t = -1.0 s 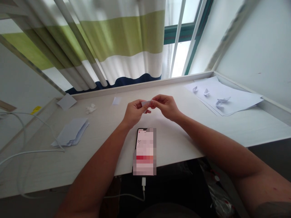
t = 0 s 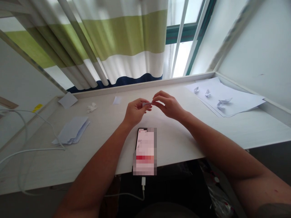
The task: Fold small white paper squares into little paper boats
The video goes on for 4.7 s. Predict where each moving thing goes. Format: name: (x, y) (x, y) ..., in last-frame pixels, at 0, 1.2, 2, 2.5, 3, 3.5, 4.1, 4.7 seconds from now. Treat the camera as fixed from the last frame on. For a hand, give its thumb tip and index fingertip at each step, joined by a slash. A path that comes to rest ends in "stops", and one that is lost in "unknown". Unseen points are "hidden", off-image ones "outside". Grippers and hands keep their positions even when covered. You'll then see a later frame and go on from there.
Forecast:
small folded white paper: (147, 104) (146, 107) (148, 106) (146, 107) (146, 105) (146, 107) (145, 105) (150, 98)
left hand: (153, 104)/(150, 104) (154, 102)/(148, 103) (153, 107)/(150, 107) (153, 107)/(147, 102) (154, 105)/(145, 101) (152, 108)/(147, 103) (151, 107)/(145, 100) (147, 98)/(142, 99)
right hand: (152, 104)/(151, 105) (150, 103)/(150, 104) (153, 104)/(154, 106) (150, 106)/(154, 105) (152, 98)/(153, 105) (149, 108)/(151, 110) (149, 108)/(152, 109) (153, 100)/(154, 102)

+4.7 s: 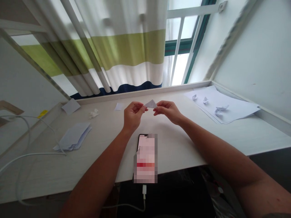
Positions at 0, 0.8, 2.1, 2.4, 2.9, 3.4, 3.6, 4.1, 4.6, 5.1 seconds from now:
small folded white paper: (151, 105) (154, 106) (155, 108) (156, 108) (155, 108) (157, 108) (157, 107) (157, 106) (157, 106) (155, 105)
left hand: (148, 105)/(143, 106) (151, 109)/(147, 107) (154, 111)/(149, 112) (154, 111)/(149, 112) (152, 112)/(150, 114) (153, 112)/(147, 108) (153, 110)/(151, 112) (152, 110)/(151, 109) (152, 112)/(155, 112) (150, 110)/(150, 111)
right hand: (154, 107)/(154, 108) (154, 107)/(153, 109) (153, 108)/(153, 112) (153, 108)/(153, 112) (152, 108)/(154, 113) (151, 111)/(153, 112) (152, 109)/(153, 111) (152, 107)/(153, 110) (153, 105)/(155, 106) (157, 101)/(156, 101)

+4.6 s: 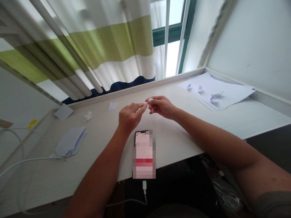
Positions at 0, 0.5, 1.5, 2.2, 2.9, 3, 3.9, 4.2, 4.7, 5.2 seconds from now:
small folded white paper: (150, 101) (146, 101) (146, 102) (145, 106) (146, 103) (146, 104) (144, 105) (145, 105) (147, 108) (141, 105)
left hand: (145, 108)/(148, 107) (142, 106)/(143, 107) (148, 108)/(148, 103) (147, 107)/(147, 108) (146, 104)/(145, 104) (145, 104)/(144, 104) (149, 106)/(139, 103) (151, 109)/(144, 106) (148, 106)/(146, 107) (143, 103)/(140, 108)
right hand: (145, 101)/(147, 101) (147, 96)/(147, 96) (144, 104)/(145, 98) (145, 108)/(143, 103) (147, 106)/(145, 103) (148, 105)/(144, 102) (142, 105)/(145, 108) (143, 104)/(147, 108) (144, 102)/(147, 107) (144, 109)/(142, 108)

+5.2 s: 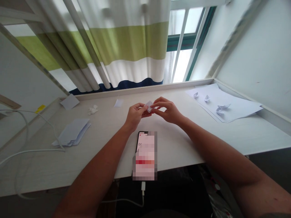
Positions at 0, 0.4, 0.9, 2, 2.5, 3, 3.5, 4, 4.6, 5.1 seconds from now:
left hand: (151, 104)/(148, 108) (154, 107)/(150, 104) (153, 106)/(150, 106) (152, 104)/(148, 102) (154, 105)/(150, 105) (152, 105)/(150, 106) (152, 108)/(154, 108) (153, 110)/(154, 108) (150, 105)/(149, 105) (152, 106)/(149, 105)
right hand: (151, 110)/(149, 109) (152, 105)/(153, 107) (152, 105)/(154, 106) (151, 107)/(152, 105) (153, 104)/(154, 105) (152, 105)/(153, 105) (151, 104)/(154, 104) (151, 106)/(153, 108) (150, 105)/(152, 109) (147, 110)/(150, 106)

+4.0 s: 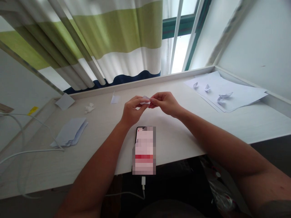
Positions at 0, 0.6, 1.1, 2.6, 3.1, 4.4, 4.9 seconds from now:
small folded white paper: (146, 101) (145, 102) (146, 102) (144, 107) (145, 106) (146, 103) (149, 108)
left hand: (150, 104)/(150, 102) (146, 99)/(145, 100) (148, 101)/(145, 99) (147, 101)/(144, 104) (147, 101)/(144, 104) (148, 102)/(144, 97) (152, 105)/(146, 105)
right hand: (147, 100)/(149, 103) (145, 100)/(149, 103) (143, 105)/(146, 100) (141, 130)/(139, 98) (143, 121)/(140, 99) (148, 103)/(150, 100) (145, 104)/(147, 106)

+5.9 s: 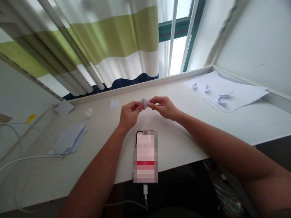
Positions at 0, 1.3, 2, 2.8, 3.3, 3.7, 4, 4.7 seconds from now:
small folded white paper: (144, 104) (147, 109) (148, 112) (149, 101) (148, 103) (147, 106) (147, 107) (146, 109)
left hand: (146, 103)/(145, 104) (149, 105)/(147, 107) (151, 109)/(149, 111) (151, 107)/(150, 106) (149, 105)/(147, 102) (148, 103)/(147, 102) (148, 105)/(147, 106) (148, 104)/(147, 107)
right hand: (146, 105)/(147, 106) (146, 107)/(149, 109) (144, 110)/(149, 112) (146, 105)/(149, 106) (146, 105)/(148, 105) (145, 105)/(146, 108) stops

